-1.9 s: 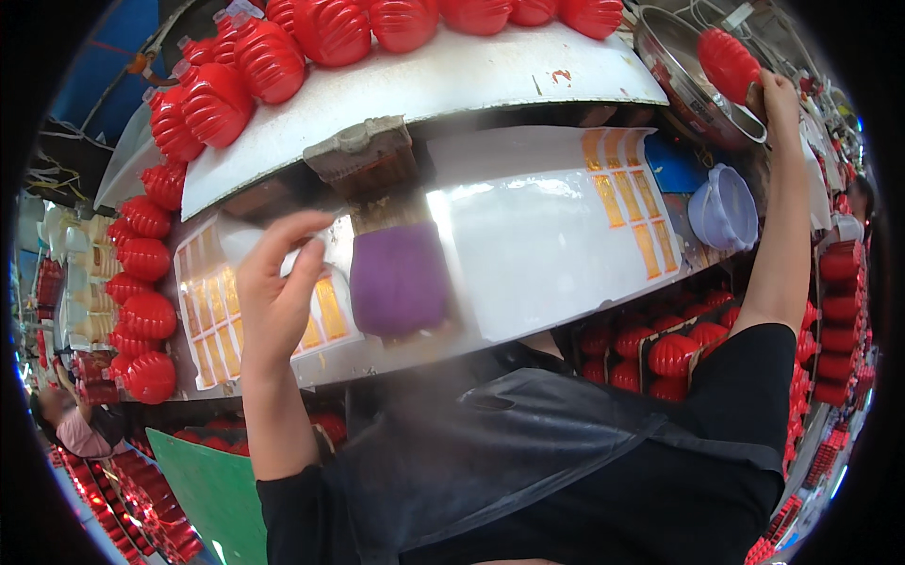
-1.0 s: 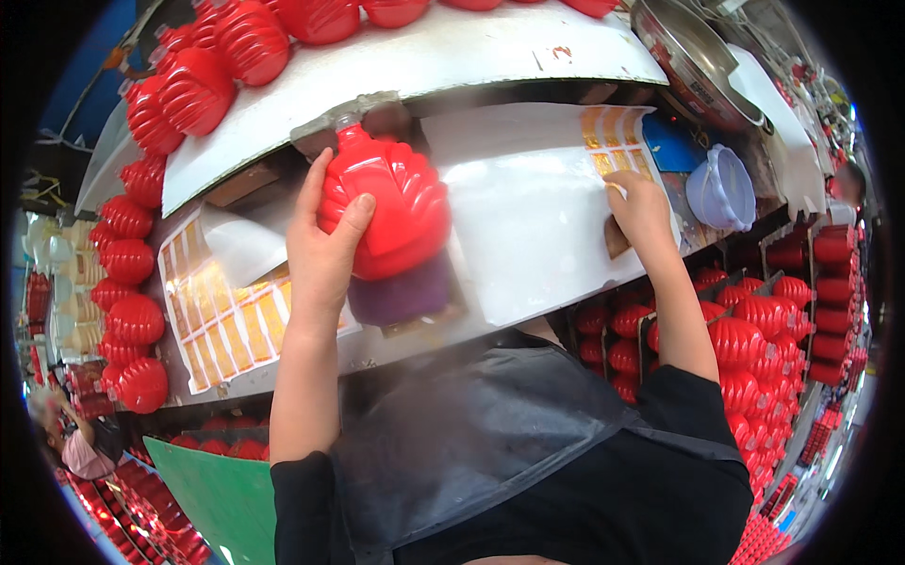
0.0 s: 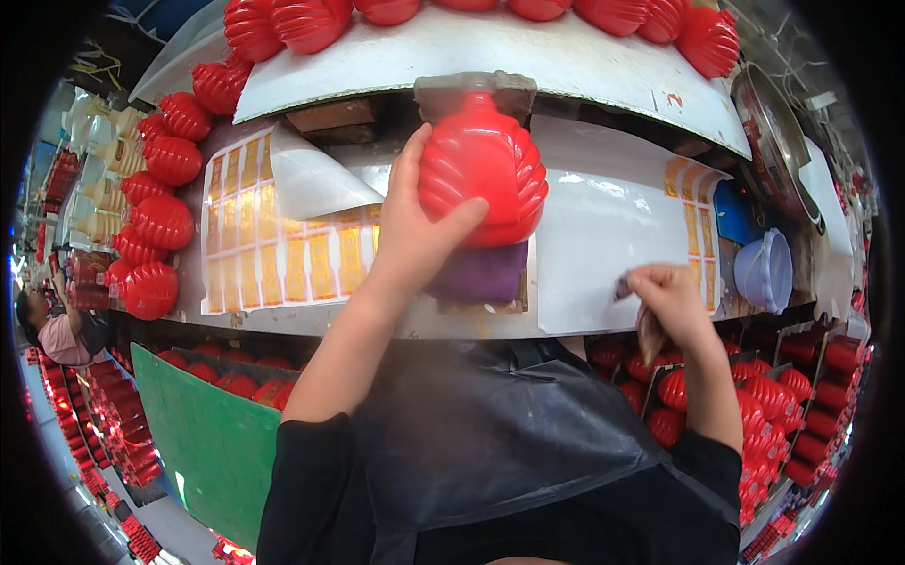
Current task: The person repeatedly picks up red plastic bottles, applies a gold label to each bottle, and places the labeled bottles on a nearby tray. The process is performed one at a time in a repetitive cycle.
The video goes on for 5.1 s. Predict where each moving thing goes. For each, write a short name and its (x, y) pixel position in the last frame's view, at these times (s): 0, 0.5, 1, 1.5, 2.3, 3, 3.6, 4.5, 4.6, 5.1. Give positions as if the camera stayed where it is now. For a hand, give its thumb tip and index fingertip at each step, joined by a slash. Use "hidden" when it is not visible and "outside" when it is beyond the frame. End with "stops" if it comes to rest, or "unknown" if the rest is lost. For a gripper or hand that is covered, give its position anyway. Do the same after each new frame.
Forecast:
gold label with characters: (624, 288) (503, 161) (491, 181) (495, 184) (490, 171) (487, 164) stops
brown flat scraper: (651, 335) (615, 310) (551, 268) (552, 224) (559, 263) (555, 263) (567, 267) (560, 265) (574, 253) (564, 260)
left hand: (482, 204)/(428, 131) (473, 156)/(448, 103) (484, 170)/(442, 111) (494, 215)/(443, 123) (485, 188)/(466, 123) (486, 187)/(464, 118) (485, 184)/(462, 118) (482, 177)/(463, 114) (482, 175)/(461, 112) (489, 187)/(460, 116)
right hand: (628, 278)/(620, 285) (526, 218)/(503, 189) (514, 235)/(503, 183) (507, 167)/(493, 120) (506, 200)/(519, 119) (498, 209)/(519, 128) (509, 210)/(517, 116) (509, 195)/(517, 121) (515, 185)/(518, 121) (511, 192)/(517, 118)

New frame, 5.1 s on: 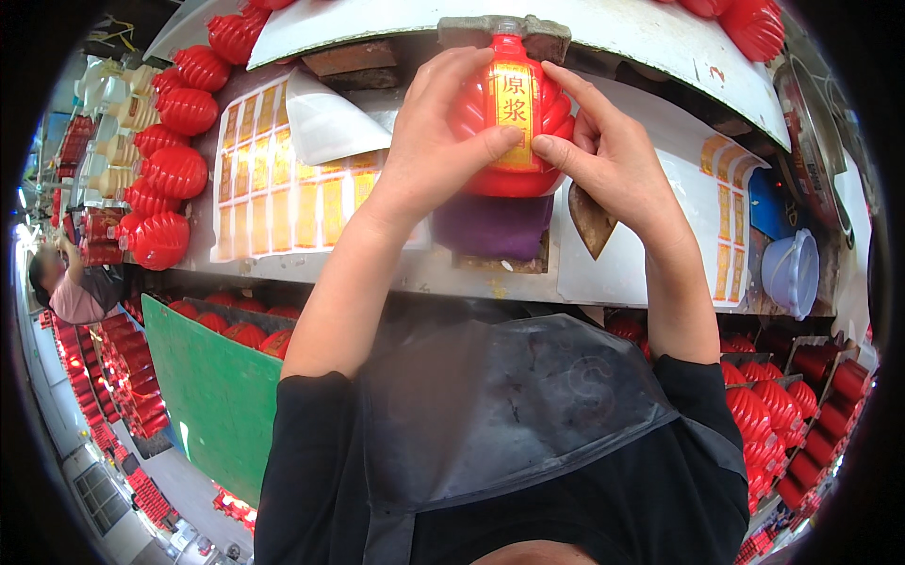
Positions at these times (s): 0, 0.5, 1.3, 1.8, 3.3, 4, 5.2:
red ribbed bottle: (511, 120) (513, 120) (512, 121) (510, 123) (507, 126) (512, 130) (519, 137)
gold label with characters: (513, 114) (516, 115) (514, 118) (517, 123) (516, 126) (516, 131) (521, 162)
brown flat scraper: (591, 222) (588, 226) (612, 193) (587, 188) (573, 195) (591, 64) (603, 189)
left hand: (515, 135)/(486, 59) (486, 106)/(489, 58) (518, 131)/(481, 43) (512, 145)/(502, 65) (488, 59)/(486, 61) (514, 91)/(485, 62) (525, 112)/(491, 64)
right hand: (538, 142)/(549, 67) (532, 156)/(549, 75) (564, 108)/(555, 55) (541, 132)/(526, 66) (535, 129)/(531, 70) (610, 37)/(596, 32) (556, 112)/(565, 100)

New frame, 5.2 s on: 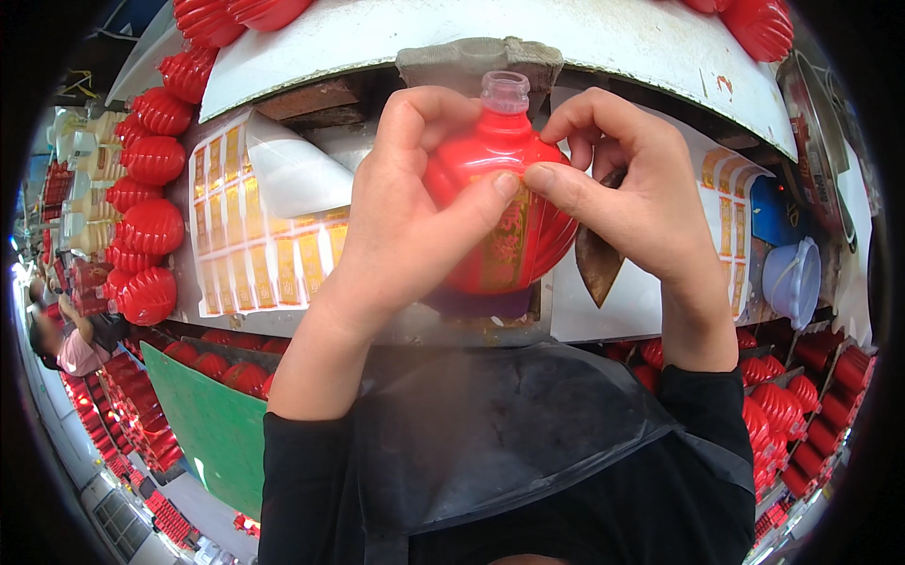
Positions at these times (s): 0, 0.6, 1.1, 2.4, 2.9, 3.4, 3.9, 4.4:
red ribbed bottle: (501, 202) (502, 197) (487, 183) (494, 175) stops
gold label with characters: (505, 233) (502, 230) (497, 182) (501, 167) stops
brown flat scraper: (598, 257) (540, 139) (500, 180) (555, 283) (545, 282) (551, 286) (578, 182) (501, 261)
left hand: (507, 175)/(463, 108) (519, 200)/(463, 100) (452, 97)/(457, 98) (475, 213)/(420, 143) (483, 212)/(434, 148) (465, 214)/(430, 149) (477, 221)/(426, 143) (412, 188)/(420, 141)
right hand: (544, 167)/(555, 146) (555, 127)/(546, 75) (544, 204)/(529, 196) (537, 218)/(565, 145) (512, 214)/(559, 122) (522, 221)/(554, 128) (585, 167)/(569, 143) (514, 252)/(486, 241)

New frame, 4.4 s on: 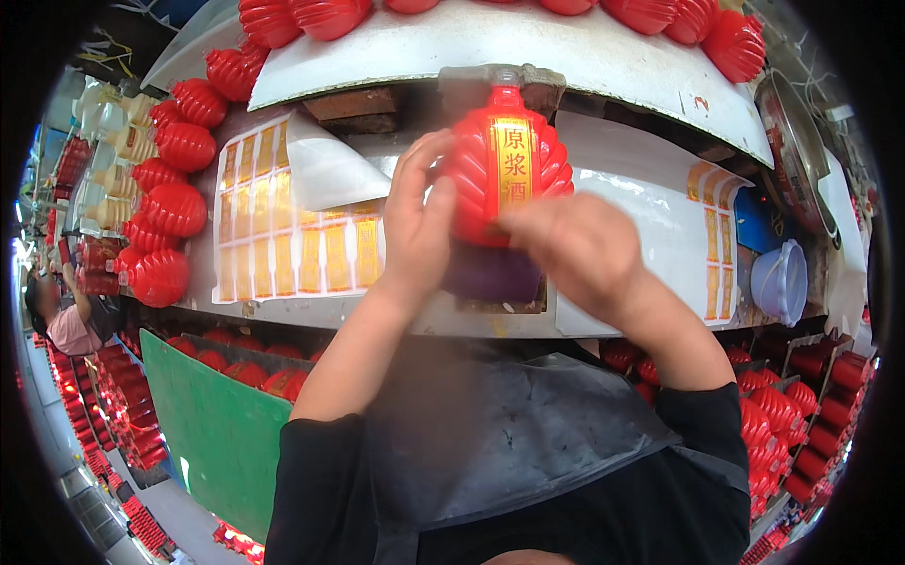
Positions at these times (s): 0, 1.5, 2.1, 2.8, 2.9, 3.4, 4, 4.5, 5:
red ribbed bottle: (509, 169) (502, 190) (484, 185) (349, 313) (312, 359) (178, 405) (159, 405) stops
red ribbed bottle: (158, 278) (158, 278) (158, 278) (158, 278) (158, 278) (158, 278) (158, 278) (187, 270) (511, 246)
gold label with characters: (513, 167) (510, 204) (506, 192) (352, 354) (306, 397) (166, 402) hidden hidden hidden
brown flat scraper: (520, 230) (579, 119) (560, 169) (407, 227) (409, 222) (512, 120) (497, 164) (463, 244) (573, 283)
left hand: (444, 179)/(451, 143) (518, 137)/(499, 97) (453, 94)/(456, 86) (274, 327)/(256, 301) (244, 379)/(227, 361) (145, 418)/(146, 420) (134, 309)/(120, 316) (172, 259)/(156, 258) (521, 206)/(487, 154)
right hand: (529, 228)/(510, 209) (575, 136)/(574, 105) (556, 168)/(559, 132) (404, 223)/(379, 184) (395, 205)/(375, 166) (499, 101)/(480, 82) (505, 147)/(477, 128) (418, 213)/(427, 219) (489, 200)/(527, 164)

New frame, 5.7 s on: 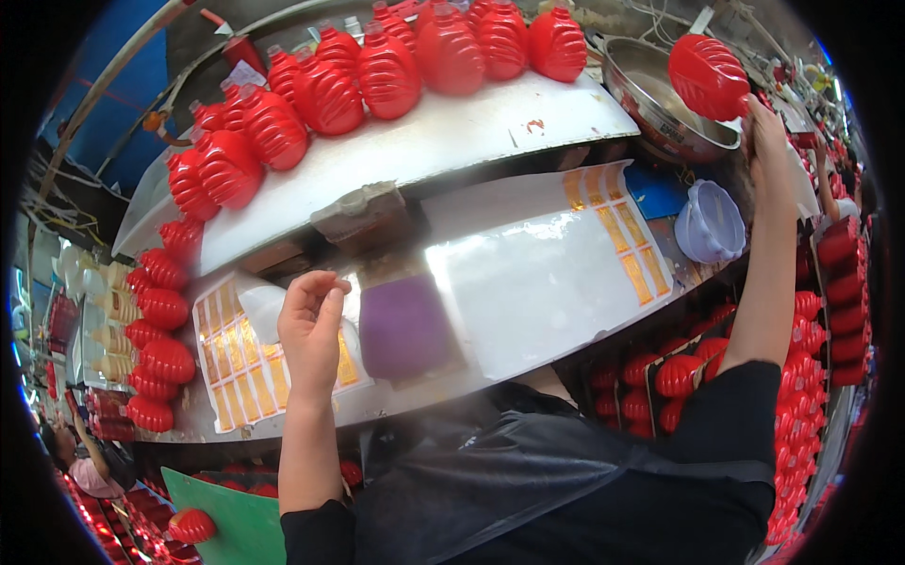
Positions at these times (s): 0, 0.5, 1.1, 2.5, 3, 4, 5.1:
red ribbed bottle: (708, 76) (677, 109) (691, 91) (380, 271) (383, 267) (395, 264) (389, 269)
gold label with characters: (574, 189) (574, 189) (574, 189) (579, 259) (585, 304) (369, 259) (374, 267)
brown flat scraper: (747, 134) (702, 134) (728, 120) hidden hidden hidden (446, 293)
left hand: (339, 292)/(334, 277) (336, 298)/(335, 286) (362, 318)/(361, 303) (366, 286)/(323, 247) (381, 286)/(333, 245) (379, 248)/(354, 231) (386, 284)/(358, 229)
right hand: (748, 96)/(744, 109) (695, 111)/(700, 116) (720, 87)/(717, 96) (587, 310)/(582, 284) (588, 354)/(587, 333) (417, 308)/(389, 292) (404, 260)/(377, 224)

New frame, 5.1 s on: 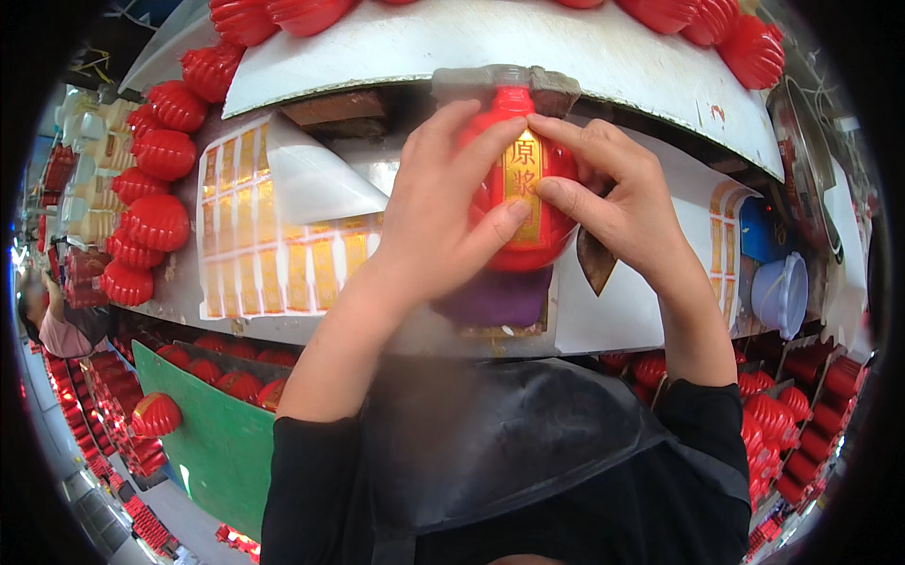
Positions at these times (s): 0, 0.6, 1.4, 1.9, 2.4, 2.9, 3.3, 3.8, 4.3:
brown flat scraper: (595, 258) (593, 284) (585, 280) (584, 280) (620, 174) (512, 241) (546, 249) (560, 103) (570, 108)
left hand: (516, 209)/(507, 119) (496, 187)/(473, 117) (512, 193)/(470, 115) (516, 200)/(466, 112) (518, 206)/(468, 116) (473, 170)/(468, 113) (449, 158)/(473, 116) (508, 184)/(470, 114) (524, 172)/(476, 85)
right hand: (553, 188)/(534, 125) (545, 206)/(559, 125) (538, 200)/(555, 120) (535, 202)/(555, 120) (627, 98)/(586, 99) (545, 266)/(527, 261) (554, 269)/(545, 271) (550, 108)/(546, 67) (558, 106)/(554, 69)

